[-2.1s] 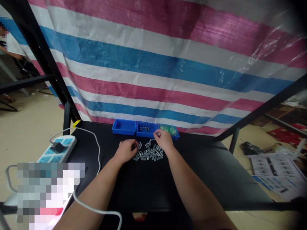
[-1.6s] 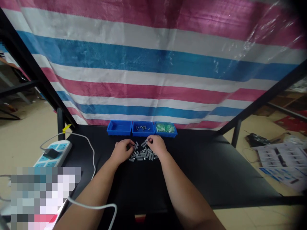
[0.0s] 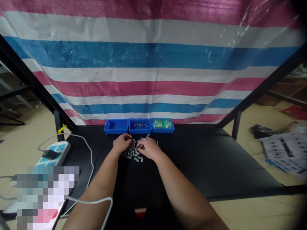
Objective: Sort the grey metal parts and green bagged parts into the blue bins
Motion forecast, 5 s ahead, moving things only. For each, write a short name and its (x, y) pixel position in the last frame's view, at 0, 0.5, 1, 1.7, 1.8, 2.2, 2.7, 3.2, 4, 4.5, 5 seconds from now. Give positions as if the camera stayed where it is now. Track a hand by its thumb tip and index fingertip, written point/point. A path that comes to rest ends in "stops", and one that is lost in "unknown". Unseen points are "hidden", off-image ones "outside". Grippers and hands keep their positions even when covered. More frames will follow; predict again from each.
small metal nut: hidden hidden hidden hidden hidden hidden hidden hidden (136, 145) (139, 128) hidden
right hand: (138, 149)/(137, 148) (142, 139)/(143, 143) (141, 137)/(140, 136) (142, 143)/(141, 144) (142, 140)/(140, 138) (141, 140)/(139, 138) (141, 144)/(140, 144) (139, 137)/(140, 130) (137, 145)/(137, 145) (139, 136)/(140, 130) (140, 142)/(139, 138)

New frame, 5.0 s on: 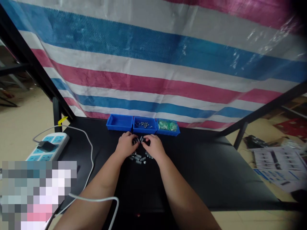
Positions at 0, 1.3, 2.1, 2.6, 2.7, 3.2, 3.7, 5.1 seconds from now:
grey metal cylinder: hidden (131, 131) (118, 119) (117, 121) stops
grey metal cylinder: hidden hidden hidden hidden hidden (126, 141) (124, 138) (127, 122)
small metal nut: hidden hidden hidden hidden hidden hidden (133, 148) (147, 128)
left hand: (139, 142)/(138, 138) (132, 133)/(131, 133) (129, 128)/(125, 118) (130, 142)/(128, 138) (130, 145)/(128, 140) (127, 144)/(126, 139) (126, 134)/(124, 134) (124, 138)/(124, 135)
right hand: (144, 142)/(143, 138) (142, 146)/(141, 145) (138, 149)/(138, 149) (143, 144)/(143, 143) (143, 146)/(143, 146) (142, 142)/(140, 137) (134, 148)/(133, 150) (147, 134)/(148, 128)

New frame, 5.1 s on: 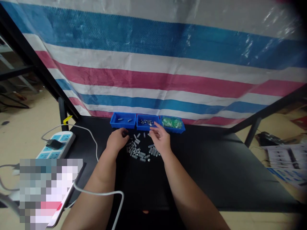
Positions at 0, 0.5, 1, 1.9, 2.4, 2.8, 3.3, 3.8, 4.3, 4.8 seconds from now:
grey metal cylinder: hidden hidden hidden (130, 133) (131, 124) (133, 123) (133, 123) hidden hidden hidden
grey metal cylinder: hidden hidden hidden hidden hidden hidden (135, 128) (125, 120) stops
small metal nut: hidden (142, 135) (151, 129) hidden hidden hidden hidden hidden hidden hidden
left hand: (128, 136)/(128, 133) (142, 137)/(142, 136) (134, 138)/(136, 134) (129, 129)/(128, 131) (130, 124)/(129, 122) (133, 134)/(134, 131) (136, 129)/(135, 127) (130, 125)/(129, 123) (128, 126)/(127, 124) (130, 129)/(130, 127)
right hand: (150, 132)/(152, 125) (143, 136)/(142, 134) (150, 132)/(151, 129) (141, 143)/(138, 140) (144, 143)/(141, 141) (145, 142)/(143, 141) (144, 140)/(142, 137) (131, 146)/(128, 141) (137, 142)/(134, 139) (144, 134)/(149, 122)

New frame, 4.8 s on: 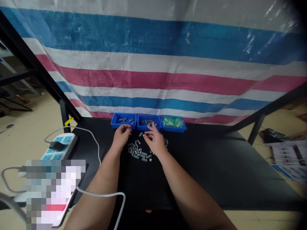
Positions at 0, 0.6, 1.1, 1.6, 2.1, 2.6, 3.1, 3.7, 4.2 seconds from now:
left hand: (131, 129)/(131, 127) (133, 129)/(130, 123) (138, 137)/(140, 132) (138, 134)/(139, 133) (135, 137)/(141, 136) (134, 136)/(136, 135) (132, 128)/(132, 131) (133, 131)/(132, 132) (134, 132)/(133, 134)
right hand: (145, 134)/(150, 122) (154, 133)/(155, 124) (148, 138)/(147, 134) (138, 143)/(137, 140) (137, 145)/(136, 147) (136, 148)/(135, 147) (147, 138)/(146, 138) (149, 134)/(149, 132) (153, 138)/(152, 136)

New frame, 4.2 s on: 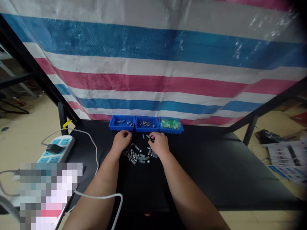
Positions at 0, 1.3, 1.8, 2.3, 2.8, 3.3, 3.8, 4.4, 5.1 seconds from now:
grey metal cylinder: hidden hidden (132, 135) (128, 127) hidden hidden hidden hidden hidden
grey metal cylinder: hidden hidden hidden hidden hidden hidden (129, 137) (133, 135) (130, 123)
small metal nut: hidden hidden hidden hidden (141, 150) (147, 142) (152, 127) hidden hidden
left hand: (132, 134)/(131, 135) (132, 135)/(131, 136) (131, 134)/(132, 134) (129, 127)/(128, 126) (132, 134)/(133, 132) (132, 146)/(135, 142) (130, 139)/(133, 137) (133, 134)/(133, 133) (127, 125)/(126, 122)
right hand: (151, 140)/(150, 137) (149, 134)/(152, 125) (153, 138)/(152, 136) (151, 140)/(149, 138) (141, 151)/(142, 150) (147, 143)/(145, 143) (149, 134)/(152, 125) (151, 138)/(149, 134) (147, 141)/(146, 135)

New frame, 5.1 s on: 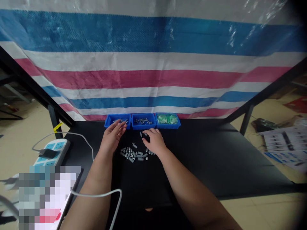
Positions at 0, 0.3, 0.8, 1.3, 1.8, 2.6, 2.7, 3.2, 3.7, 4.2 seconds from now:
grey metal cylinder: hidden hidden hidden hidden (137, 147) (119, 124) (120, 123) hidden hidden hidden
left hand: (123, 124)/(122, 121) (127, 128)/(127, 126) (128, 145)/(132, 142) (132, 146)/(138, 144) (134, 147)/(136, 146) (122, 126)/(119, 125) (123, 126)/(119, 121) (129, 133)/(129, 130) (128, 135)/(129, 133) (129, 135)/(129, 133)
right hand: (144, 138)/(143, 133) (145, 138)/(143, 133) (138, 144)/(134, 142) (143, 132)/(143, 131) (147, 133)/(145, 132) (137, 150)/(133, 150) (136, 150)/(133, 151) (134, 152)/(133, 151) (143, 138)/(142, 136) (147, 131)/(147, 124)

